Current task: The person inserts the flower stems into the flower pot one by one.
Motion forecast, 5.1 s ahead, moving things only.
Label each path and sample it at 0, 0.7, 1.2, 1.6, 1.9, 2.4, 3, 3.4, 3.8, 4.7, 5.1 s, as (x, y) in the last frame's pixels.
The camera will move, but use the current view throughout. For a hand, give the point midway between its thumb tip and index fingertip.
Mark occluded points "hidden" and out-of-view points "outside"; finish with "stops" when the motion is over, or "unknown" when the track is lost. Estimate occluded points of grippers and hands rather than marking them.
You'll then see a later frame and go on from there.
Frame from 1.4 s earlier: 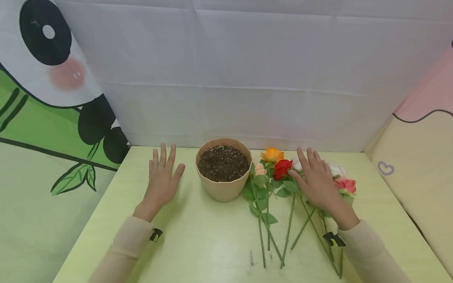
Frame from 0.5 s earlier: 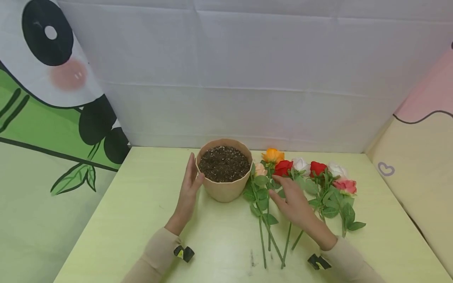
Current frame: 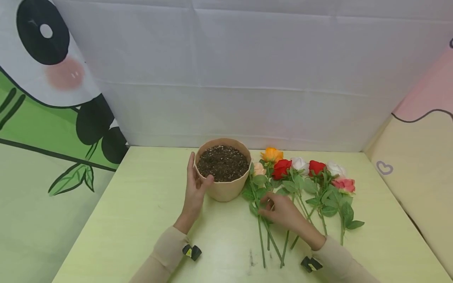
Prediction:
pale pink rose: (258, 207) (258, 208) (263, 192) (270, 172) (269, 161) (274, 124) (248, 88) (226, 90) (219, 95) (209, 111) (210, 113)
right hand: (252, 208) (252, 213) (256, 203) (263, 189) (263, 182) (262, 151) (230, 123) (211, 125) (206, 128) (202, 142) (202, 144)

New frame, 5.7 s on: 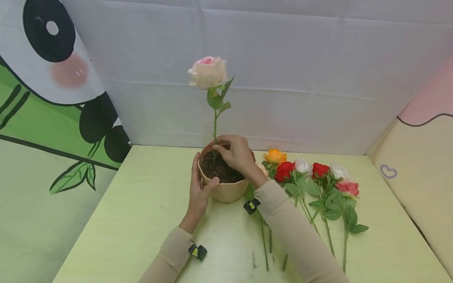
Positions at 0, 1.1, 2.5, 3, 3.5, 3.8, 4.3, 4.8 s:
pale pink rose: (215, 114) (210, 117) (202, 116) stops
right hand: (206, 145) (204, 149) (214, 130) (229, 132) (250, 146) (265, 155) (286, 167) (301, 184)

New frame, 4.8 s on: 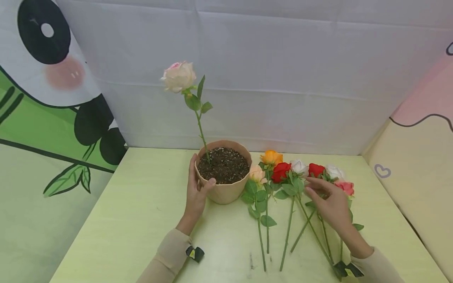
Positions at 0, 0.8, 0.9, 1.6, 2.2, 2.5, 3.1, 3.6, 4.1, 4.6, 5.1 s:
red rose: (299, 200) (299, 200) (299, 200) (301, 202) (303, 194) (308, 187) (319, 173) (325, 172) (321, 153) (301, 115) (262, 94)
right hand: (298, 184) (295, 206) (295, 206) (297, 210) (298, 203) (302, 198) (308, 188) (312, 184) (306, 165) (282, 135) (248, 113)

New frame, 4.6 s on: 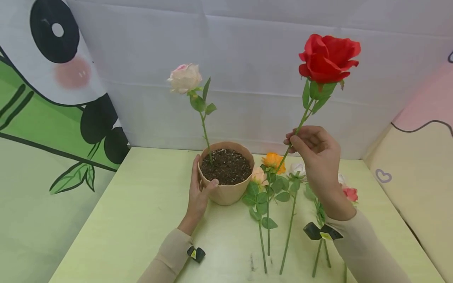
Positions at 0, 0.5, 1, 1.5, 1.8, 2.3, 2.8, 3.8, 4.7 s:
red rose: (304, 118) (267, 96) (242, 97) (232, 104) (231, 108) (233, 115) (229, 118) (226, 123) (225, 126)
right hand: (286, 137) (252, 115) (230, 114) (221, 125) (219, 130) (219, 142) (218, 146) (217, 154) (218, 156)

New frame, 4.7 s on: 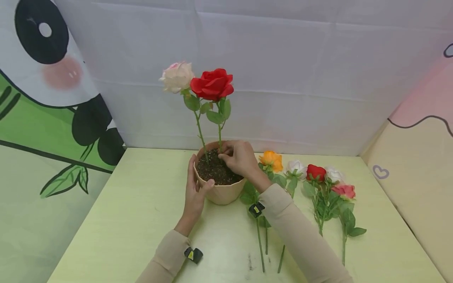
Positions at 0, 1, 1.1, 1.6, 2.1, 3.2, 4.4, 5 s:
right hand: (214, 156) (213, 150) (212, 149) (214, 145) (218, 140) (262, 163) (291, 190) (285, 205)

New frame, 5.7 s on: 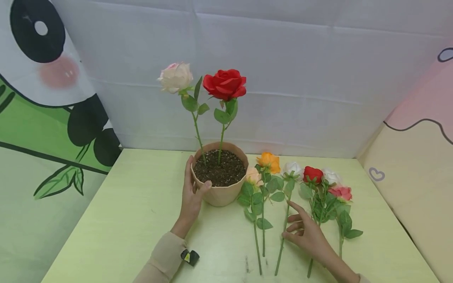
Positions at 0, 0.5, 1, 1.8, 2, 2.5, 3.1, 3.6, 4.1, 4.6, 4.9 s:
white rose: (289, 202) (288, 202) (289, 202) (303, 156) (304, 143) (288, 113) (274, 96) (246, 97) (239, 101) (237, 109) (235, 112)
right hand: (278, 217) (275, 221) (277, 220) (289, 187) (288, 174) (271, 150) (253, 130) (234, 128) (227, 135) (227, 143) (227, 146)

